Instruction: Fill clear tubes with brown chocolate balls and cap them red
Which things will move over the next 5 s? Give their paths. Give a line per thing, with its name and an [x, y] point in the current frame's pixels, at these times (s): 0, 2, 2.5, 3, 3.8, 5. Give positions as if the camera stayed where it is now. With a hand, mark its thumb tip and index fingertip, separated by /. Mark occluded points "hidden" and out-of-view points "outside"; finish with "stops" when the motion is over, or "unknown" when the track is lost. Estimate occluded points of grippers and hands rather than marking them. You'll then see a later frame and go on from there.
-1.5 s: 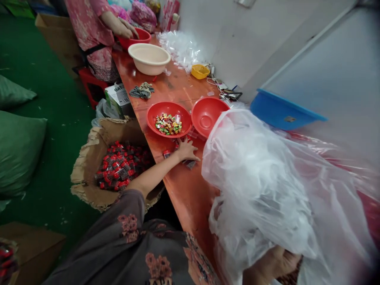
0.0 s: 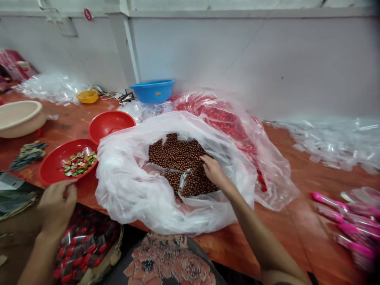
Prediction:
clear plastic tube: hidden [194, 160] [197, 167] [195, 176] [200, 189] [194, 200]
red plastic cap: hidden hidden hidden [265, 166] [208, 179] [192, 187]
left hand: [77, 190]/[83, 179] [195, 164]/[194, 160] [198, 172]/[197, 165] [199, 182]/[197, 175] [200, 196]/[199, 187] [185, 178]/[199, 192]

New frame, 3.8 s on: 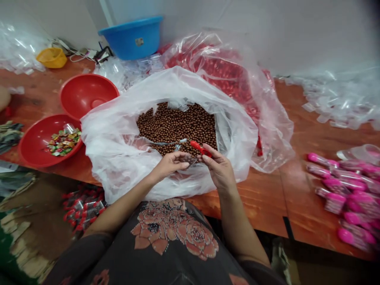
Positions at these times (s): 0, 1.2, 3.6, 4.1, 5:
clear plastic tube: [191, 159] [185, 169] hidden hidden hidden
red plastic cap: [200, 148] [182, 158] hidden hidden hidden
left hand: [190, 165]/[191, 157] [175, 149]/[191, 161] [172, 118]/[176, 116] [171, 113]/[177, 109] [180, 112]/[176, 106]
right hand: [203, 156]/[204, 144] [182, 176]/[193, 153] unknown

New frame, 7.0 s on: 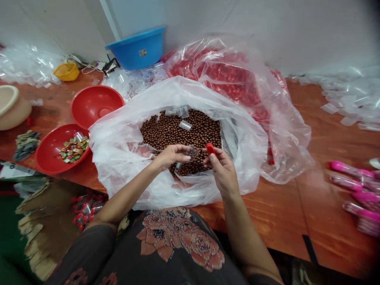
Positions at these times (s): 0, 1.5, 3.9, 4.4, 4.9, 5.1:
clear plastic tube: [192, 152] [188, 170] hidden hidden hidden hidden
red plastic cap: [211, 150] [190, 160] hidden hidden hidden hidden
clear plastic tube: [185, 125] [185, 125] [185, 126] [173, 136] [188, 137] [191, 136]
red plastic cap: hidden hidden hidden [267, 158] [292, 162] [285, 167]
left hand: [192, 161]/[192, 151] [187, 152]/[196, 159] [183, 123]/[179, 125] [177, 139]/[175, 131] [187, 139]/[188, 137] [193, 138]/[193, 137]
right hand: [211, 155]/[209, 149] [184, 176]/[189, 157] unknown

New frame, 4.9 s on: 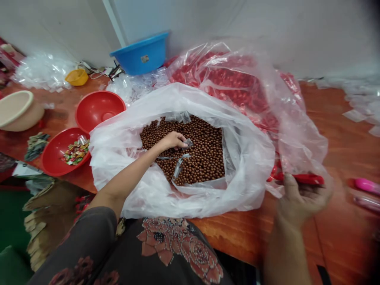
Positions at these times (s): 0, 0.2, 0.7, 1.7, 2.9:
clear plastic tube: [188, 143] [191, 143] [198, 141] [184, 167] [183, 180]
red plastic cap: [303, 180] [293, 186] [243, 176] [205, 158] [185, 168]
left hand: [187, 146]/[187, 144] [193, 146]/[193, 144] [197, 146]/[195, 140] [186, 176]/[189, 165] [189, 185]/[190, 175]
right hand: [284, 175]/[306, 175] [275, 183]/[317, 182] [237, 176]/[244, 171] [201, 164]/[198, 157] [183, 185]/[187, 164]

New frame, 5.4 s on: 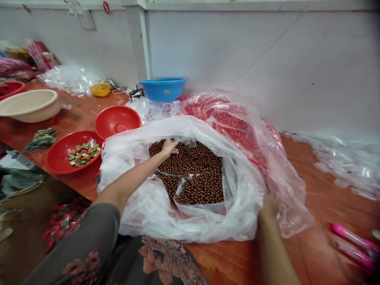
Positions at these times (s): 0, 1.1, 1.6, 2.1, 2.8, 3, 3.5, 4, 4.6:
clear plastic tube: hidden [196, 164] [198, 164] [197, 167] [196, 181] [195, 186] [189, 193] [197, 201] [194, 202]
red plastic cap: hidden hidden hidden hidden [230, 194] [218, 185] [204, 187] [211, 193] [200, 193]
left hand: [181, 142]/[179, 144] [194, 165]/[195, 164] [197, 167]/[197, 163] [200, 171]/[199, 163] [197, 188]/[199, 179] [195, 194]/[198, 185] [188, 197]/[193, 190] [195, 207]/[200, 199] [195, 206]/[198, 200]

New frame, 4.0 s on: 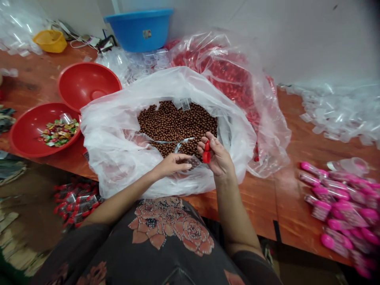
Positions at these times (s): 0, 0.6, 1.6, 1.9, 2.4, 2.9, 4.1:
clear plastic tube: [194, 162] [191, 163] [190, 164] [186, 165] [183, 161] [182, 163] [179, 169]
red plastic cap: [207, 153] [197, 154] [197, 161] [192, 163] [190, 157] stops
left hand: [192, 167]/[196, 160] [192, 167]/[194, 161] [190, 168]/[194, 160] [194, 169]/[196, 163] [189, 166]/[190, 154] [187, 167]/[191, 159] [178, 151]/[187, 152]
right hand: [211, 140]/[208, 134] [212, 157]/[217, 148] [216, 157]/[216, 149] [209, 159]/[206, 151] [193, 165]/[189, 156] [192, 166]/[187, 159] [193, 163]/[193, 159]

